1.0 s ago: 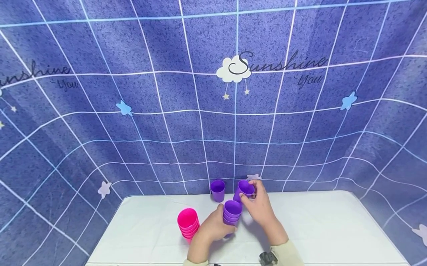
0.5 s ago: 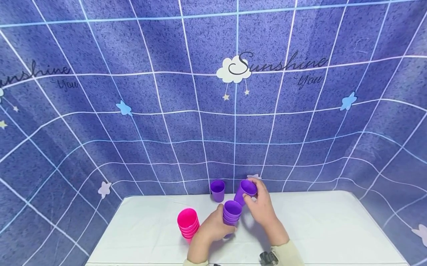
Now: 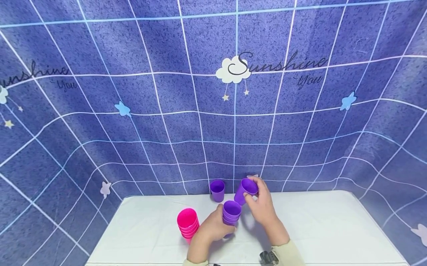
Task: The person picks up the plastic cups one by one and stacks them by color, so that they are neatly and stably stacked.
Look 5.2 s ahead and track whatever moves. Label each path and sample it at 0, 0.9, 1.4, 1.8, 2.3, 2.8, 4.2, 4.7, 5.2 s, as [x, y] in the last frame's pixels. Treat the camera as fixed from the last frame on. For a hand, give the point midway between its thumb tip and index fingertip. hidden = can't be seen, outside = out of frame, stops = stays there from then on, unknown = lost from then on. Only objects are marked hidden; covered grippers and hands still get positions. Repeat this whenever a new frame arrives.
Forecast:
purple plastic cup: [246, 190] [246, 192] [243, 194] [242, 194] [241, 193] [241, 194] [232, 203] [232, 205] [231, 207]
right hand: [242, 186] [242, 187] [239, 191] [236, 190] [235, 191] [234, 191] [225, 201] [225, 204] [225, 207]

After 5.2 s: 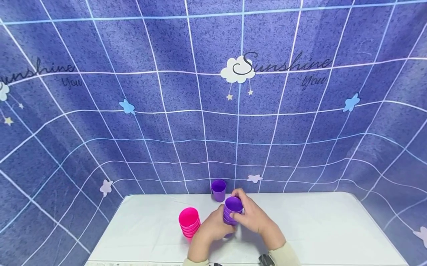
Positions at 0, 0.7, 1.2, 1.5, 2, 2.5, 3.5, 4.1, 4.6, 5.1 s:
purple plastic cup: [219, 190] [219, 190] [219, 190] [219, 190] [219, 190] [217, 190] [218, 198] [218, 193] [221, 188] [228, 186]
left hand: [229, 221] [229, 221] [228, 222] [227, 221] [227, 222] [228, 223] [230, 230] [228, 228] stops
right hand: [227, 206] [223, 201] [218, 200] [213, 195] [207, 198] [206, 193] [212, 199] [209, 192] [212, 183] [220, 177]

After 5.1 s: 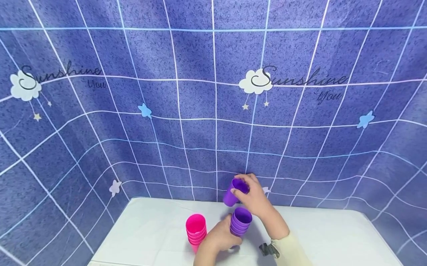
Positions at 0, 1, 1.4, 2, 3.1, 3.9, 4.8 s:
purple plastic cup: [236, 192] [248, 199] [247, 204] [245, 207] [245, 209] [241, 213] [235, 220]
stack of purple cups: [240, 223] [240, 225] [240, 225] [239, 226] [238, 226] [237, 227] [234, 237]
left hand: [235, 232] [236, 232] [235, 232] [235, 232] [235, 233] [236, 227] [224, 215]
right hand: [229, 183] [242, 187] [240, 193] [237, 199] [235, 205] [231, 209] [222, 219]

